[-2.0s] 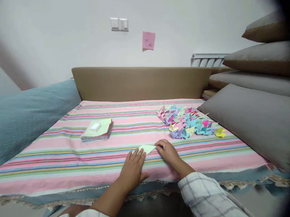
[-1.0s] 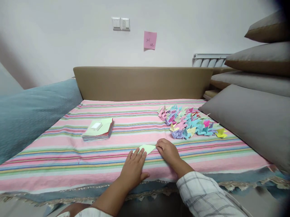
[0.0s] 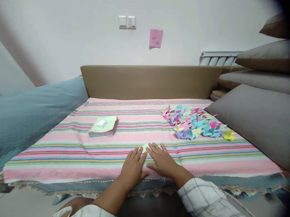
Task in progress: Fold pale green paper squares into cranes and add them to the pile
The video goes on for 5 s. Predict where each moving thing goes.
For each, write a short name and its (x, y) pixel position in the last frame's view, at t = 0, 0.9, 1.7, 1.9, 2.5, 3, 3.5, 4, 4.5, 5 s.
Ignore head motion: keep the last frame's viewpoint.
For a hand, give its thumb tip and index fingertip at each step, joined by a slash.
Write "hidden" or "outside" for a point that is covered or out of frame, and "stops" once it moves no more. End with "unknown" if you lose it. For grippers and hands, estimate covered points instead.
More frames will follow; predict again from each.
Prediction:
pale green folded paper: (145, 149) (145, 148) (146, 147) (148, 147) (149, 148) (149, 148) (146, 153) (149, 157) (151, 160) (149, 158)
left hand: (146, 174)/(147, 153) (144, 173)/(144, 151) (150, 172)/(149, 152) (151, 173)/(150, 153) (151, 172)/(150, 153) (151, 173)/(150, 154) (146, 150)/(144, 149) (149, 149)/(147, 152) (155, 157)/(152, 160) (152, 152)/(151, 156)

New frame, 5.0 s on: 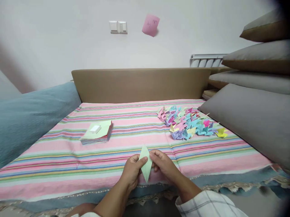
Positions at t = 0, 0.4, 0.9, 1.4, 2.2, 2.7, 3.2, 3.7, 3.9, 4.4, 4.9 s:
pale green folded paper: (145, 163) (145, 163) (145, 161) (148, 166) (148, 157) stops
left hand: (148, 157)/(147, 161) (146, 157)/(143, 160) (147, 160)/(143, 153) (148, 168)/(145, 151) (145, 166)/(148, 162) (146, 165)/(147, 162) (146, 162)/(145, 163) (145, 160)/(144, 162) (144, 160)/(144, 162) (144, 161)/(149, 160) (144, 160)/(148, 161)
right hand: (150, 154)/(148, 158) (148, 157)/(149, 160) (150, 153)/(150, 151) (150, 154)/(151, 153) (155, 155)/(153, 154) (151, 163)/(149, 160) (151, 162)/(151, 162) (150, 158)/(152, 161) (150, 158)/(152, 161) (151, 157)/(150, 157) (156, 162)/(147, 161)

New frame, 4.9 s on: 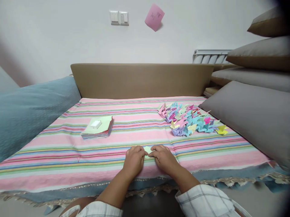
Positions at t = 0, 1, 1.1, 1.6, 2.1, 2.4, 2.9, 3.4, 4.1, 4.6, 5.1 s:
left hand: (144, 155)/(148, 155) (144, 159)/(149, 154) (144, 159)/(148, 153) (155, 168)/(148, 154) (141, 158)/(147, 151) (141, 159)/(147, 151) (143, 156)/(147, 152) (144, 158)/(143, 157) (141, 154)/(140, 157) (139, 155)/(142, 155) (141, 156)/(146, 155)
right hand: (156, 156)/(147, 156) (158, 155)/(150, 154) (158, 154)/(150, 153) (156, 153)/(150, 151) (150, 159)/(147, 156) (148, 158)/(147, 157) (148, 157)/(148, 157) (148, 157)/(147, 157) (147, 154)/(148, 156) stops

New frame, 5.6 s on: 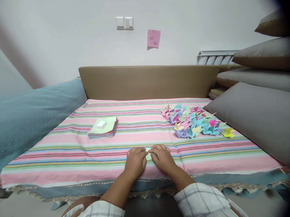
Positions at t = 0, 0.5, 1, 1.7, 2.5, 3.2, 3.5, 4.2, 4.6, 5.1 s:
left hand: (144, 156)/(150, 154) (147, 155)/(147, 150) (146, 155)/(146, 151) (146, 156)/(147, 155) (145, 156)/(145, 158) (142, 159)/(144, 158) (138, 159)/(140, 158) (145, 158)/(146, 156) (145, 159)/(148, 156) (144, 166)/(151, 155)
right hand: (152, 154)/(148, 153) (150, 151)/(148, 150) (150, 152)/(148, 152) (151, 155)/(150, 156) (153, 157)/(151, 158) (157, 159)/(152, 158) (158, 160)/(151, 158) (158, 159)/(152, 158) (157, 160)/(151, 158) (167, 155)/(162, 154)

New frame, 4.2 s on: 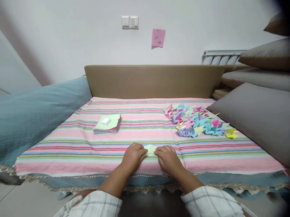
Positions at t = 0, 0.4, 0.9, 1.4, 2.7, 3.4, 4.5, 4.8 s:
left hand: (147, 154)/(148, 152) (147, 155)/(150, 153) (145, 162)/(152, 152) (146, 160)/(152, 152) (148, 149)/(149, 147) (151, 160)/(152, 154) (148, 154)/(151, 153) (147, 157)/(151, 154)
right hand: (159, 156)/(153, 154) (159, 157)/(153, 154) (168, 152)/(163, 151) (160, 157)/(153, 153) (154, 150)/(151, 149) (154, 149)/(152, 146) (161, 155)/(154, 152) (156, 153)/(154, 154)

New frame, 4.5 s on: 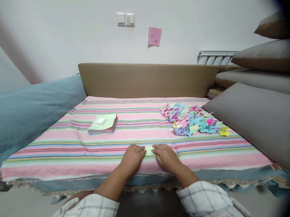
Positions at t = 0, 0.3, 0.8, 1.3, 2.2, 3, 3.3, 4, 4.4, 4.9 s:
left hand: (144, 154)/(147, 153) (144, 157)/(148, 154) (143, 157)/(149, 150) (143, 157)/(147, 151) (136, 150)/(139, 149) (141, 152)/(146, 156) (148, 157)/(148, 155) (145, 151)/(144, 155) (145, 152)/(146, 149) (146, 152)/(147, 151)
right hand: (157, 154)/(151, 152) (152, 153)/(151, 153) (153, 152)/(149, 148) (154, 154)/(148, 151) (154, 154)/(150, 151) (157, 151)/(152, 154) (151, 155)/(150, 154) (152, 152)/(152, 154) stops

